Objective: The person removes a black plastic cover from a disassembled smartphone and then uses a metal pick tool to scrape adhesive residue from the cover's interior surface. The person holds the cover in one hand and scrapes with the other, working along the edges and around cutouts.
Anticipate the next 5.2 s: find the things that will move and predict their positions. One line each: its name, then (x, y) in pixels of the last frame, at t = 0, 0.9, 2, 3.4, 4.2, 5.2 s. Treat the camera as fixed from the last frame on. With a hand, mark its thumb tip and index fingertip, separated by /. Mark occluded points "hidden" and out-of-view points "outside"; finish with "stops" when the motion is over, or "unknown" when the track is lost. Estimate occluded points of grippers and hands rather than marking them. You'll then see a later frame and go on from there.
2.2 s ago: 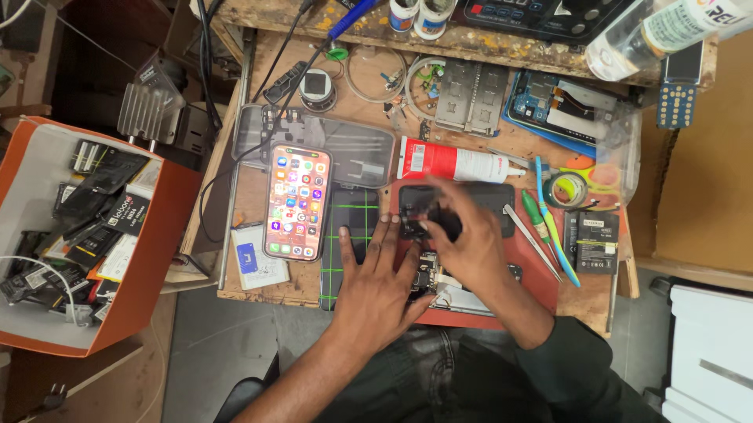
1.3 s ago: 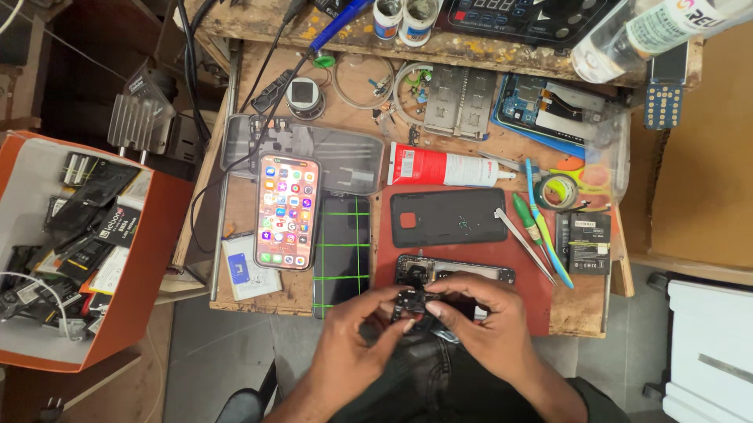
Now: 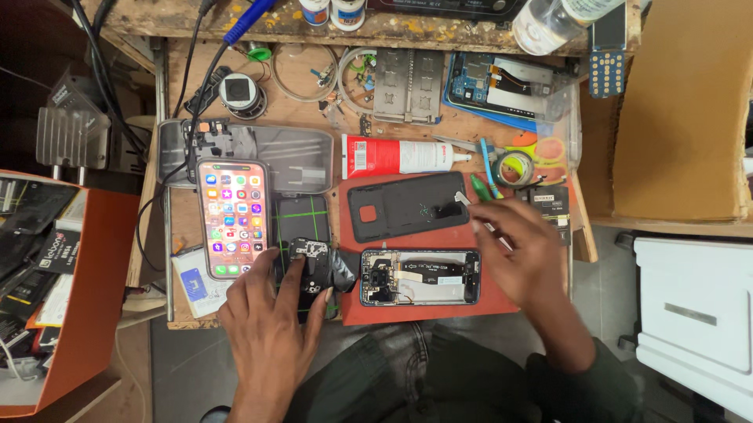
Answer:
left hand: (324, 295)/(296, 258) (317, 308)/(287, 272) (310, 308)/(292, 284) (327, 319)/(310, 279) (320, 317)/(305, 280) (320, 316)/(303, 284)
right hand: (475, 223)/(473, 204) (440, 240)/(420, 220) (342, 264)/(341, 241) (453, 219)/(449, 204) (437, 223)/(434, 213) (322, 264)/(317, 261)

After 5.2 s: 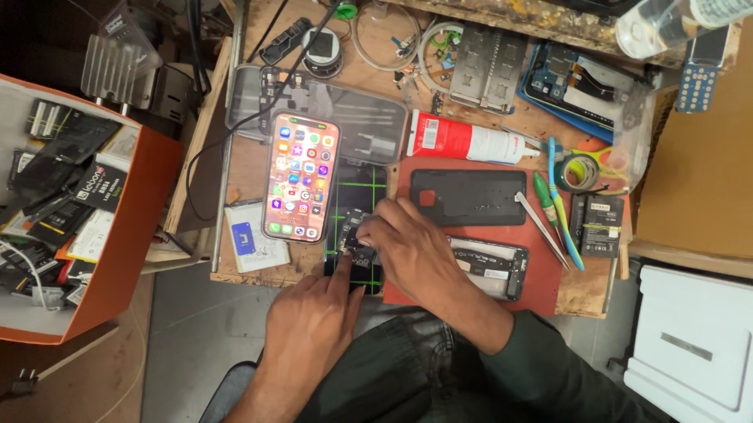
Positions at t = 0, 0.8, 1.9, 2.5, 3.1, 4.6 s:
left hand: (360, 292)/(346, 257) (358, 293)/(342, 259) (356, 289)/(344, 289) (355, 288)/(341, 295) (354, 289)/(342, 292) (355, 294)/(340, 303)
right hand: (370, 239)/(368, 235) (465, 221)/(459, 203) (484, 216)/(484, 210) (372, 242)/(367, 234) (417, 237)/(414, 227) (377, 247)/(355, 232)

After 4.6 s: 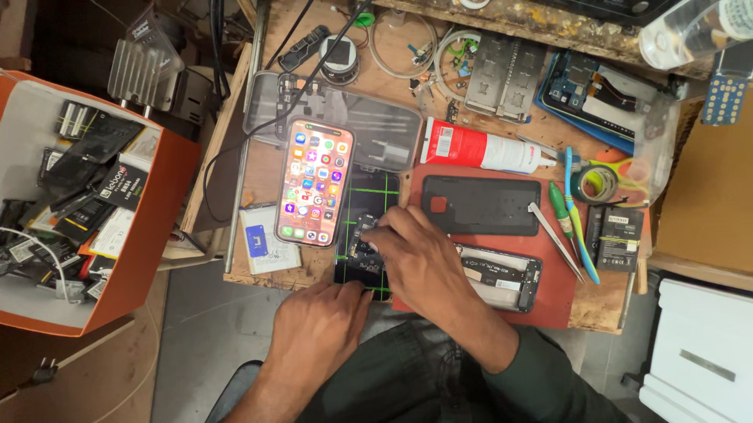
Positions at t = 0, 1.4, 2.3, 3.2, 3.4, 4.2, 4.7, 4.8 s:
black phone back cover: (481, 206) (478, 252) (345, 309) (344, 301) (346, 313) (352, 311) (348, 309) (345, 310)
left hand: (368, 297)/(352, 305) (421, 329)/(413, 268) (352, 307)/(362, 264) (364, 308)/(366, 266) (367, 312)/(370, 270) (372, 311)/(376, 272) (367, 313)/(373, 275) (364, 310)/(367, 272)
right hand: (391, 251)/(370, 235) (514, 271)/(519, 255) (481, 274)/(478, 244) (463, 238)/(459, 230) (507, 204)/(503, 199) (471, 221)/(473, 215) (555, 178)/(556, 174) (567, 177)/(565, 170)

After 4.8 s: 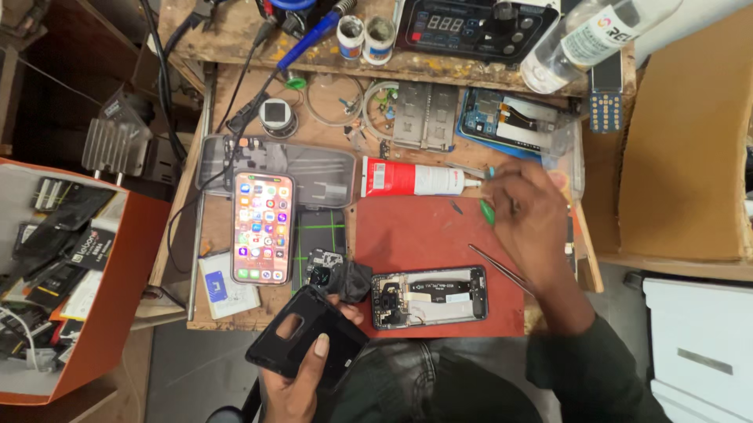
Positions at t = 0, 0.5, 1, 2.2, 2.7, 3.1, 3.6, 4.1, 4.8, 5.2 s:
black phone back cover: (306, 337) (300, 339) (302, 347) (396, 277) (375, 278) (369, 276) stops
disassembled smartphone body: (429, 297) (426, 295) (430, 249) stops
thin metal pick tool: (500, 269) (500, 269) (500, 269) (581, 311) (441, 345) (434, 344) (432, 343) stops
left hand: (324, 335)/(327, 300) (316, 337)/(319, 298) (318, 341)/(320, 308) (316, 267)/(398, 222) (306, 266)/(372, 217) (299, 280)/(378, 220) (323, 276)/(379, 224) (326, 274)/(384, 225) (323, 284)/(376, 224) (321, 287)/(375, 224)
right hand: (496, 192)/(491, 187) (437, 328)/(426, 276) (430, 283)/(430, 230) (594, 311)/(590, 306) (461, 352)/(460, 340) (451, 350)/(452, 336) (447, 351)/(445, 334) (456, 351)/(442, 339) (446, 354)/(445, 334) (445, 353)/(441, 338)

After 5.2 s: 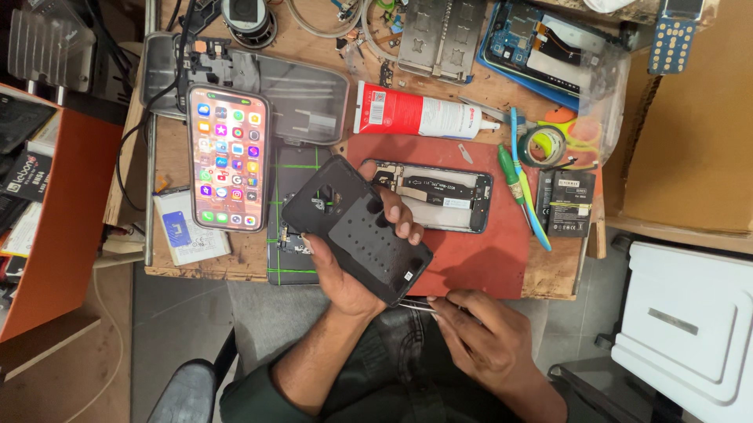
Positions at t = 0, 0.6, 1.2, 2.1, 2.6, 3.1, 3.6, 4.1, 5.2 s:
black phone back cover: (358, 229) (352, 230) (351, 232) (361, 237) (363, 239) (361, 239) (347, 247) (342, 257) (342, 275)
left hand: (298, 238)/(369, 163) (297, 243)/(361, 167) (296, 242)/(358, 166) (316, 251)/(363, 172) (318, 255)/(367, 174) (316, 262)/(363, 171) (304, 268)/(334, 182) (311, 289)/(326, 192) (316, 307)/(318, 206)
right hand: (437, 312)/(436, 297) (439, 312)/(437, 296) (435, 311)/(436, 299) (438, 302)/(433, 292) (435, 302)/(432, 298) (425, 325)/(426, 319) (424, 313)/(425, 303) (439, 312)/(425, 297) (433, 310)/(431, 299)

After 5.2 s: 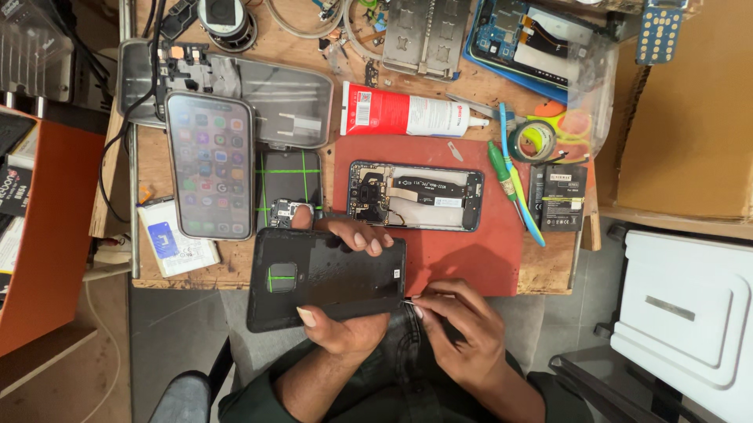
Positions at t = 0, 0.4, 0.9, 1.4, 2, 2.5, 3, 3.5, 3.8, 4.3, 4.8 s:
black phone back cover: (327, 278) (329, 281) (330, 287) (331, 290) (330, 288) (333, 285) (332, 287) (332, 305) (332, 316) (333, 324) (337, 325)
thin metal pick tool: (412, 302) (410, 306) (412, 306) (415, 309) (416, 308) (418, 310) (424, 318) (423, 318) (416, 311) stops
left hand: (299, 313)/(301, 208) (304, 320)/(303, 210) (308, 320)/(301, 213) (310, 324)/(304, 214) (308, 323)/(304, 214) (304, 319)/(305, 213) (304, 319)/(303, 212) (314, 349)/(295, 235) (326, 370)/(299, 256) (332, 383)/(291, 271) (337, 388)/(300, 276)
right hand: (423, 309)/(421, 298) (423, 306)/(414, 297) (419, 309)/(420, 298) (418, 313)/(422, 304) (418, 312)/(418, 303) (420, 315)/(423, 307) (411, 320)/(416, 313) (408, 324)/(418, 310) (417, 311)/(417, 303) stops

